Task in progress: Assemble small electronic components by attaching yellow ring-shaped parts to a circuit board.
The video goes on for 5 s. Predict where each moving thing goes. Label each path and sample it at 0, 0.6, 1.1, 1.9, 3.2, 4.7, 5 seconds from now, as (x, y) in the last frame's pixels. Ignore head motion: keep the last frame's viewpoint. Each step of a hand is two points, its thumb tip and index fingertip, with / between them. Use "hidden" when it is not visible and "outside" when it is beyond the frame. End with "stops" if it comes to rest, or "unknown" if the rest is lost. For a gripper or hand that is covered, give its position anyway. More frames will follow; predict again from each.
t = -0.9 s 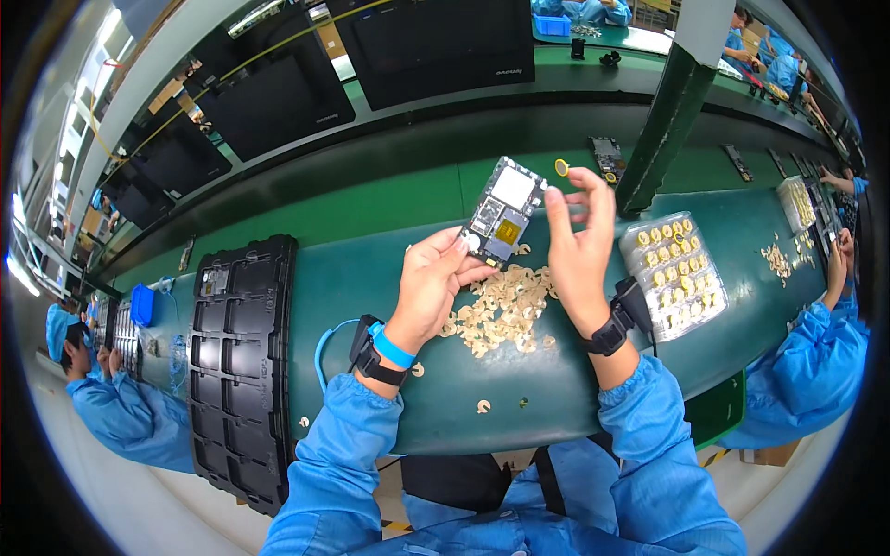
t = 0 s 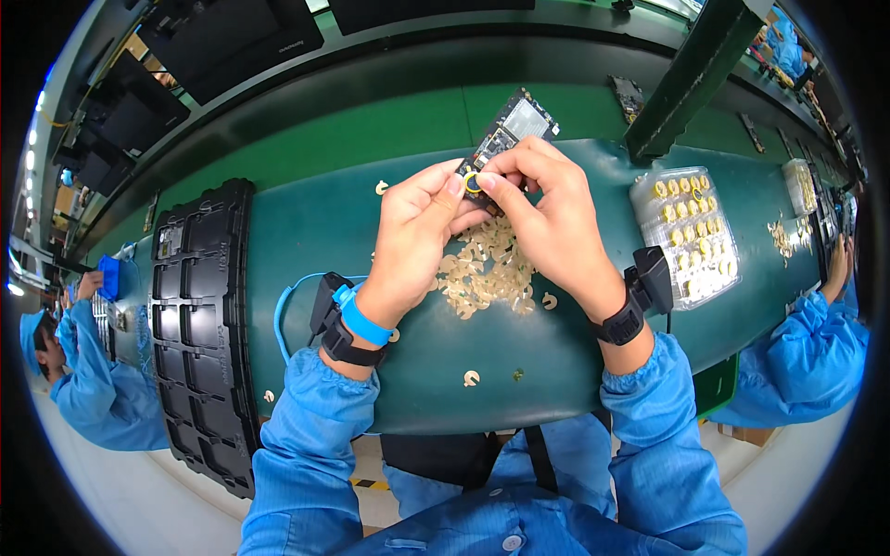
black circuit board with silver shield: (506, 147) (507, 149) (507, 149) (505, 150) (494, 144) (467, 122) (466, 127)
yellow ring-shaped part: (473, 182) (472, 185) (471, 186) (468, 185) (462, 183) (443, 173) (443, 172)
left hand: (460, 176)/(487, 164) (463, 180)/(488, 168) (466, 183)/(487, 166) (458, 177)/(478, 160) (460, 180)/(473, 161) (449, 172)/(464, 155) (446, 168)/(462, 152)
right hand: (490, 183)/(495, 180) (489, 186)/(498, 183) (489, 186)/(500, 184) (485, 188)/(484, 176) (503, 175)/(518, 167) (468, 166)/(472, 138) (467, 162)/(469, 140)

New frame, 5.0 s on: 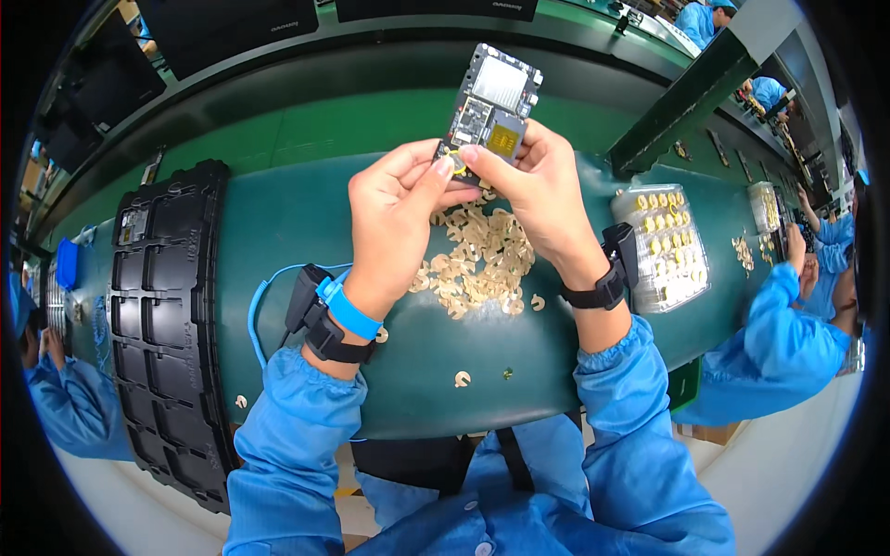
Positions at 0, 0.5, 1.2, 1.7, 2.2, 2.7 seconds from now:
black circuit board with silver shield: (488, 117) (487, 118) (488, 104) (476, 81) (516, 84) (516, 84)
yellow ring-shaped part: (455, 163) (455, 156) (457, 137) (465, 102) (503, 101) (503, 101)
left hand: (444, 160)/(458, 145) (442, 153)/(452, 138) (416, 168)/(413, 149) (392, 171)/(395, 161) (410, 177)/(416, 171) (428, 182)/(436, 178)
right hand: (468, 155)/(468, 134) (466, 150)/(464, 133) (468, 133)/(463, 127) (477, 112)/(485, 101) (654, 259)/(657, 256) (654, 312)/(661, 307)

